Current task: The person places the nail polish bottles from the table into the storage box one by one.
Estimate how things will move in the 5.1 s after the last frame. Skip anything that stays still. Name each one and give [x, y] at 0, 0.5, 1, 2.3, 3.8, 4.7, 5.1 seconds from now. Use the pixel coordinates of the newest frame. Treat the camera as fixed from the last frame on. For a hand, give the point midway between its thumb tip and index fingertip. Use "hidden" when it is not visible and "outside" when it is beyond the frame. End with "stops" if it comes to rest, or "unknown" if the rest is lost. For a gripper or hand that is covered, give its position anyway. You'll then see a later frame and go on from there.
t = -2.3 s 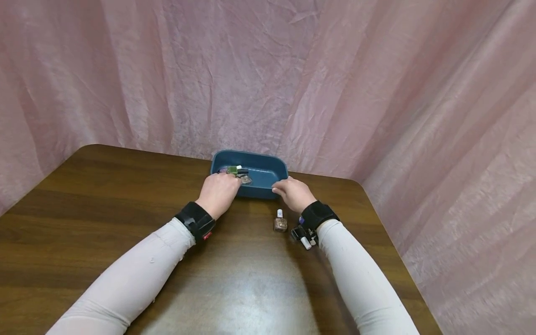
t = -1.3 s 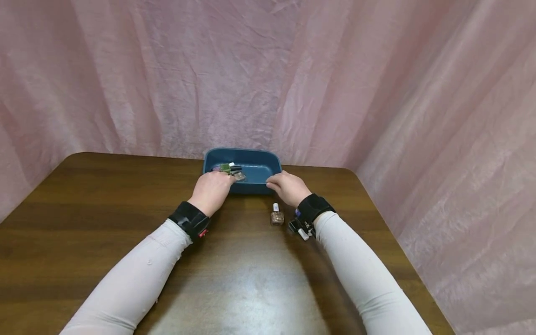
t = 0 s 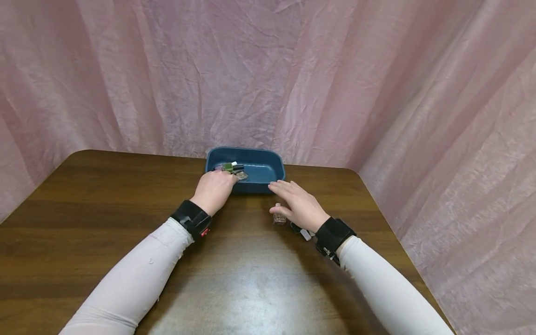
rose-gold glitter nail polish bottle: [279, 217] [279, 217] [279, 217] [279, 218] [277, 208] [269, 181] [263, 174]
right hand: [267, 199] [269, 212] [270, 215] [270, 216] [268, 208] [260, 180] [254, 173]

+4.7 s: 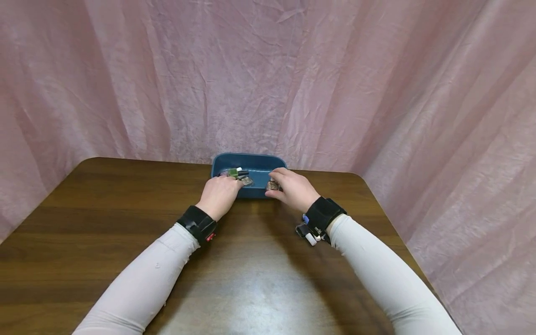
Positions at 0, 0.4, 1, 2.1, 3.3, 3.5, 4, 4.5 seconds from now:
rose-gold glitter nail polish bottle: [273, 185] [267, 179] [267, 173] [261, 175] stops
right hand: [265, 184] [259, 178] [258, 174] [254, 181] [254, 182] [254, 182] [254, 182] [254, 177]

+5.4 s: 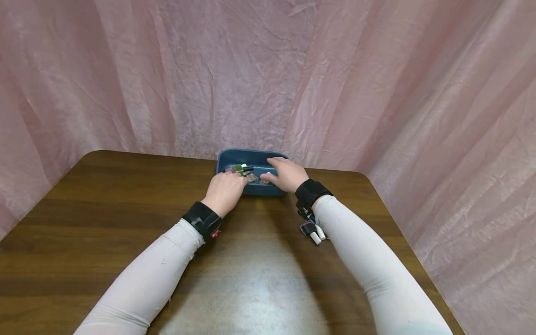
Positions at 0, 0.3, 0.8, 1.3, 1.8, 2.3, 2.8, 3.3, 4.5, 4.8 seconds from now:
right hand: [262, 168] [263, 170] [268, 177] [281, 190] [292, 208] [297, 225] [305, 233] [309, 235] [305, 234] [303, 234]

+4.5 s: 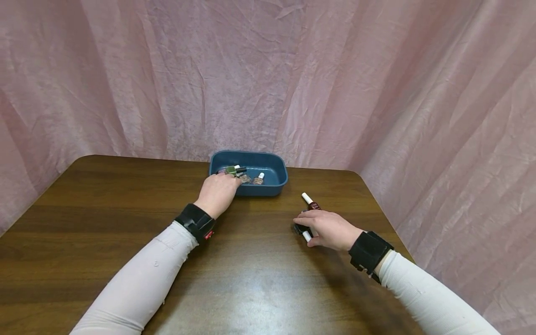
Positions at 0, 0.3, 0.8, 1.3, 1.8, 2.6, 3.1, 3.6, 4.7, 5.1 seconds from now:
black nail polish bottle with white cap: [304, 232] [302, 232] [298, 225] [291, 212] [284, 194] [276, 176] [271, 170] [268, 171] [267, 175] [266, 176]
right hand: [299, 233] [296, 233] [292, 225] [285, 213] [278, 194] [270, 177] [264, 172] [262, 175] [264, 183] [262, 183]

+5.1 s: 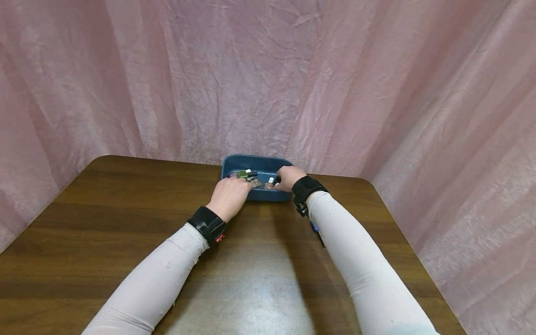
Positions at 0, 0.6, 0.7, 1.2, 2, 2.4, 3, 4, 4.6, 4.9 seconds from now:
right hand: [273, 188] [271, 185] [271, 185] [271, 186] [271, 182] [270, 177] [273, 176] [281, 187] [296, 201] [302, 209]

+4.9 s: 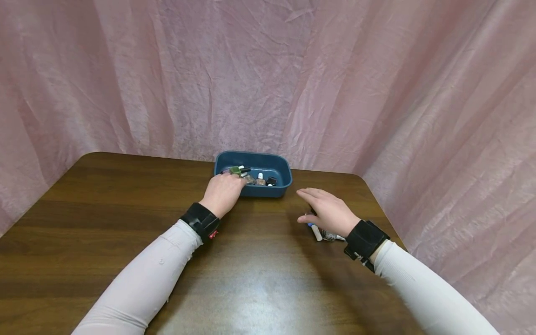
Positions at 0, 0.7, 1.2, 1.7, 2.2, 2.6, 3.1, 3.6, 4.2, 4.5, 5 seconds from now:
blue nail polish bottle with white cap: [314, 228] [314, 228] [314, 228] [312, 227] [311, 227] [310, 226] [310, 225] [306, 223] [301, 210] [299, 206] [292, 195]
right hand: [296, 206] [302, 226] [306, 229] [306, 228] [303, 227] [304, 225] [302, 226] [298, 222] [295, 210] [292, 205] [285, 195]

